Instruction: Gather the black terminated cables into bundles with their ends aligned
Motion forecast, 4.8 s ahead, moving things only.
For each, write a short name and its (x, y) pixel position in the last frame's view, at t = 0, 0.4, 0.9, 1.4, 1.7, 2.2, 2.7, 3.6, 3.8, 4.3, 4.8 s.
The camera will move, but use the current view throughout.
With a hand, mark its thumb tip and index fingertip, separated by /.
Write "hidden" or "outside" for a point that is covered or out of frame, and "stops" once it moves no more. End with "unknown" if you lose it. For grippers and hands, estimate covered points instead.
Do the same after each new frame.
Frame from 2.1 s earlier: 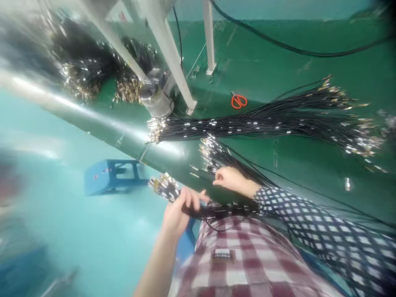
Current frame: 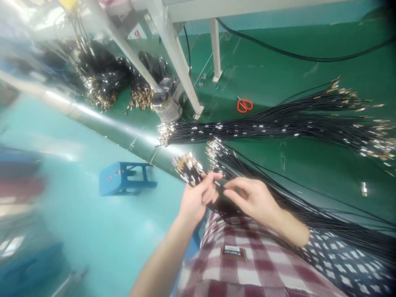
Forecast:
bundle of black cables with metal terminals: (219, 205) (219, 205) (212, 206) (212, 210) (216, 203) (224, 200) (223, 197) (217, 200) (214, 203) (219, 207) (218, 206)
left hand: (213, 174)/(221, 177) (211, 174)/(219, 173) (203, 179)/(206, 184) (194, 180)/(198, 190) (206, 172)/(205, 167) (221, 168)/(221, 167) (213, 167)/(216, 165) (207, 175)/(207, 182) (202, 182)/(204, 193) (208, 182)/(207, 177) (212, 177)/(213, 177)
right hand: (224, 191)/(224, 191) (223, 190)/(226, 192) (241, 208)/(244, 209) (224, 179)/(225, 181) (236, 186)/(238, 188) (239, 190)/(242, 192) (224, 180)/(223, 179) (252, 184)/(257, 198) (237, 188)/(241, 189) (221, 181)/(225, 187) (215, 189)/(219, 194)

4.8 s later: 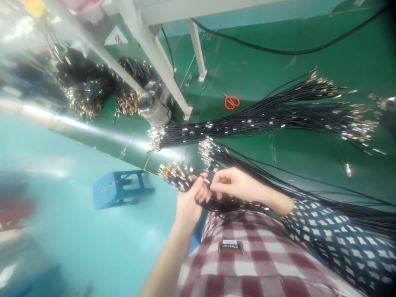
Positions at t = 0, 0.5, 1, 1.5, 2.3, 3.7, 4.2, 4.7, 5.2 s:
bundle of black cables with metal terminals: (213, 205) (214, 202) (213, 207) (212, 206) (215, 201) (218, 198) (217, 201) (210, 203) (216, 200)
left hand: (204, 177)/(206, 176) (200, 174)/(204, 172) (201, 177)/(208, 182) (193, 179)/(196, 196) (209, 175)/(211, 178) (210, 169)/(211, 168) (208, 171)/(210, 165) (196, 180)/(198, 196) (211, 172)/(213, 169)
right hand: (208, 188)/(213, 192) (240, 195)/(243, 192) (214, 187)/(216, 198) (223, 179)/(225, 181) (217, 192)/(223, 193) (223, 180)/(224, 184) (217, 185)/(219, 196) (223, 178)/(224, 177) (233, 186)/(239, 189)

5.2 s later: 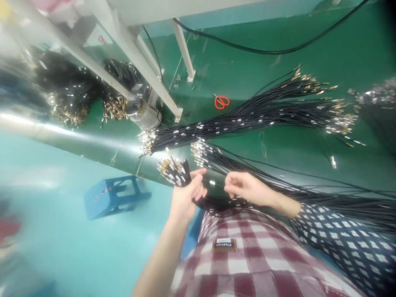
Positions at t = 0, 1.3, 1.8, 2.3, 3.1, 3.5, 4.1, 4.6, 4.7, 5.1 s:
left hand: (203, 175)/(205, 172) (196, 180)/(198, 189) (186, 177)/(180, 199) (207, 168)/(207, 168) (202, 174)/(203, 166) (192, 177)/(193, 196) (201, 171)/(202, 164) (201, 171)/(207, 172) (200, 172)/(206, 171) (201, 173)/(205, 166)
right hand: (226, 188)/(232, 190) (214, 179)/(216, 191) (222, 168)/(222, 173) (230, 190)/(232, 200) (210, 180)/(212, 192) (219, 172)/(221, 172) (235, 184)/(236, 185) (209, 181)/(211, 187) (224, 191)/(226, 193) (215, 184)/(216, 190)

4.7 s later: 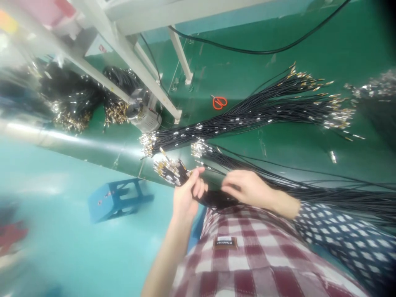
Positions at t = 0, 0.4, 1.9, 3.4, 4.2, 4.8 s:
left hand: (199, 170)/(205, 169) (199, 170)/(204, 164) (198, 177)/(202, 176) (202, 165)/(205, 168) (199, 169)/(203, 164) (192, 178)/(192, 196)
right hand: (224, 188)/(225, 191) (215, 181)/(216, 187) (206, 185)/(207, 189) (221, 184)/(224, 183) (206, 180)/(209, 190) (222, 176)/(223, 173)

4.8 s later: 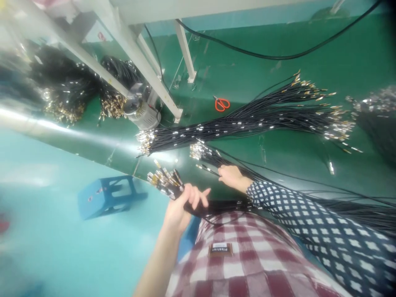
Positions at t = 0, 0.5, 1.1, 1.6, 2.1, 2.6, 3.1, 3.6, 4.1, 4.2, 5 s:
bundle of black cables with metal terminals: (203, 209) (206, 208) (210, 206) (205, 208) (206, 208) (207, 207) (207, 207) (212, 206) (214, 207) (213, 207) (207, 207)
left hand: (191, 184)/(190, 203) (197, 179)/(198, 184) (201, 178)/(204, 168) (194, 184)/(195, 196) (194, 180)/(188, 199) (194, 180)/(189, 197) (194, 180)/(190, 197) (208, 177)/(210, 172) (208, 178)/(209, 176) (209, 179)/(210, 176) (200, 181)/(200, 196)
right hand: (220, 180)/(221, 177) (228, 170)/(229, 172) (220, 193)/(223, 196) (223, 168)/(224, 170) (214, 170)/(215, 166) (210, 164)/(210, 161) (222, 161)/(222, 159) (224, 186)/(223, 188) (254, 195)/(252, 191) (241, 193)/(236, 187) (229, 182)/(235, 198)

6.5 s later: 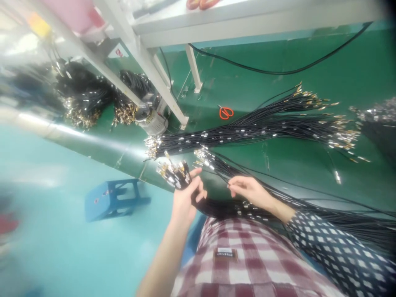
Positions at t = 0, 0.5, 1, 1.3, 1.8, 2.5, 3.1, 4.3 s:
left hand: (201, 178)/(200, 171) (213, 181)/(211, 181) (205, 179)/(202, 179) (206, 182)/(203, 178) (204, 180)/(199, 182) (197, 179)/(200, 183) (193, 181)/(193, 185) (200, 177)/(202, 172)
right hand: (229, 187)/(229, 190) (231, 200)/(232, 201) (215, 189)/(214, 190) (200, 173)/(198, 178) (228, 195)/(227, 203) (202, 188)/(201, 197) (216, 183)/(218, 187) (208, 182)/(208, 192)

